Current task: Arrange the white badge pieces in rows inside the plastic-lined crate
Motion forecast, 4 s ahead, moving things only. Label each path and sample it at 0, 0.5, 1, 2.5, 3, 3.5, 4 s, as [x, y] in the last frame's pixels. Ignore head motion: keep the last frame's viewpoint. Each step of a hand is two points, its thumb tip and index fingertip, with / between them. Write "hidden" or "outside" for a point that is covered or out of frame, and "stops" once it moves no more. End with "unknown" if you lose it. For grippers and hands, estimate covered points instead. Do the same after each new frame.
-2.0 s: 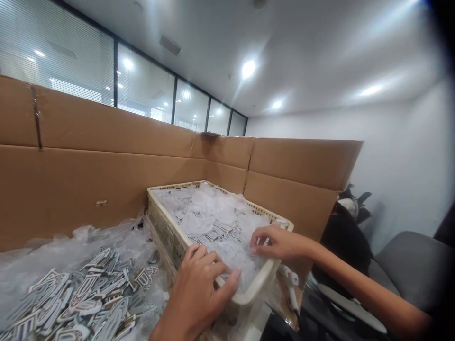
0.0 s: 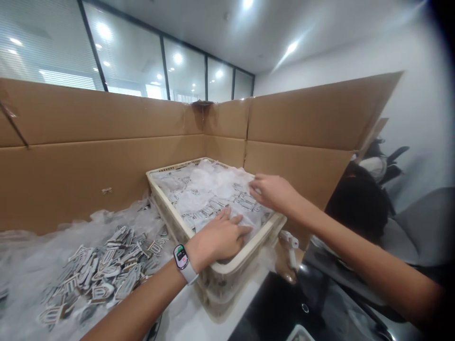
left hand: [244, 236]/[252, 229] [239, 207]/[242, 205] [250, 231]/[251, 215] [249, 204]/[247, 198] [253, 230]/[252, 214] stops
right hand: [250, 189]/[251, 192] [249, 209]/[254, 219] [245, 190]/[252, 187] [262, 180]/[259, 175] [260, 197]/[252, 195] [236, 179]/[230, 172] [250, 194]/[245, 194]

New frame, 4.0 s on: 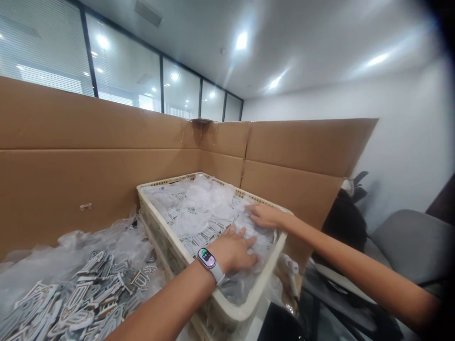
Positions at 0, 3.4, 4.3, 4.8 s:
translucent white plastic sheet: [209, 197] [209, 197] [198, 199] [190, 205]
left hand: [263, 258]/[257, 237] [322, 319]/[312, 288] [194, 193]/[195, 195] [177, 191]/[179, 197]
right hand: [252, 214]/[246, 214] [347, 286]/[332, 298] [195, 204]/[194, 192] [199, 199]/[206, 196]

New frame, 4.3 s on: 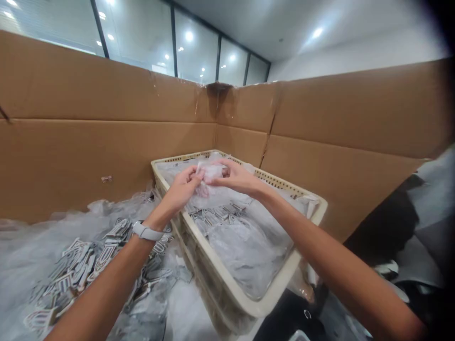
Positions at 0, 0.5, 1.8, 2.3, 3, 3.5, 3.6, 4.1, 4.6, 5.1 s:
translucent white plastic sheet: [211, 177] [202, 183] [226, 175] [215, 175] [220, 155] [226, 167] [230, 177] [238, 193] [238, 193] [248, 171]
left hand: [206, 170]/[207, 173] [188, 167]/[190, 175] [211, 246]/[205, 223] [211, 246]/[204, 222] [217, 152]/[216, 159] [209, 150]/[207, 153] [219, 154]/[215, 152] [235, 213]/[232, 204] [237, 214]/[232, 194] [240, 208]/[237, 197]
right hand: [207, 183]/[206, 169] [212, 178]/[220, 174] [224, 226]/[220, 218] [229, 181]/[218, 171] [218, 154]/[227, 156] [238, 168]/[237, 167] [240, 185]/[237, 184] [239, 187]/[236, 179] [242, 192]/[239, 189] [262, 157]/[259, 157]

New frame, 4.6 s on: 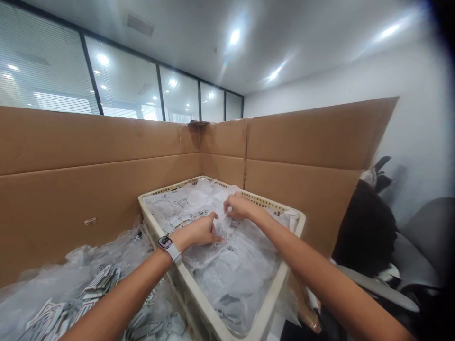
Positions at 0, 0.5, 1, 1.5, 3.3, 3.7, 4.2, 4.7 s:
translucent white plastic sheet: [225, 218] [229, 197] [225, 203] [227, 198] [225, 198] [220, 197] [217, 195] [210, 197]
left hand: [225, 241]/[220, 220] [226, 234]/[224, 223] [227, 237]/[220, 222] [235, 234]/[238, 216] [241, 242]/[241, 230] [238, 235]/[241, 225] [228, 217]/[232, 219] [207, 182]/[204, 176]
right hand: [229, 216]/[226, 214] [239, 183]/[236, 183] [237, 216]/[231, 218] [267, 226]/[251, 211] [241, 199]/[237, 195] [235, 193]/[229, 191] [229, 195]/[226, 196] [214, 174]/[210, 177]

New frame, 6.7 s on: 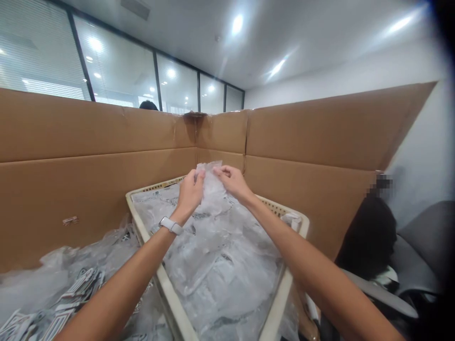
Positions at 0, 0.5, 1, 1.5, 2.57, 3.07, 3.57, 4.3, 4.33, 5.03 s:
translucent white plastic sheet: [211, 186] [235, 166] [230, 187] [234, 193] [231, 205] [231, 208] [228, 210] [236, 210] stops
left hand: [203, 169]/[201, 182] [223, 211]/[225, 200] [206, 207]/[200, 203] [231, 199]/[239, 195] [234, 212]/[235, 205] [228, 211]/[227, 204] [230, 202]/[227, 199] [231, 212]/[232, 205] stops
right hand: [211, 167]/[215, 174] [243, 160]/[241, 161] [232, 177]/[231, 181] [232, 183]/[230, 185] [220, 191]/[222, 198] [220, 202]/[222, 198] unknown

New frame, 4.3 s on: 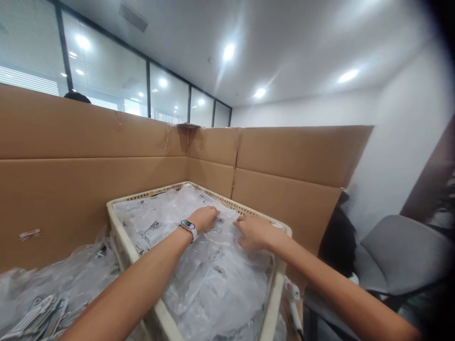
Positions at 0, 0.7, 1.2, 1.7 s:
translucent white plastic sheet: [227, 221] [228, 221] [234, 227] [235, 226]
right hand: [241, 237]/[239, 231] [224, 226]/[226, 230] [245, 239]/[233, 239] [248, 238]/[232, 238]

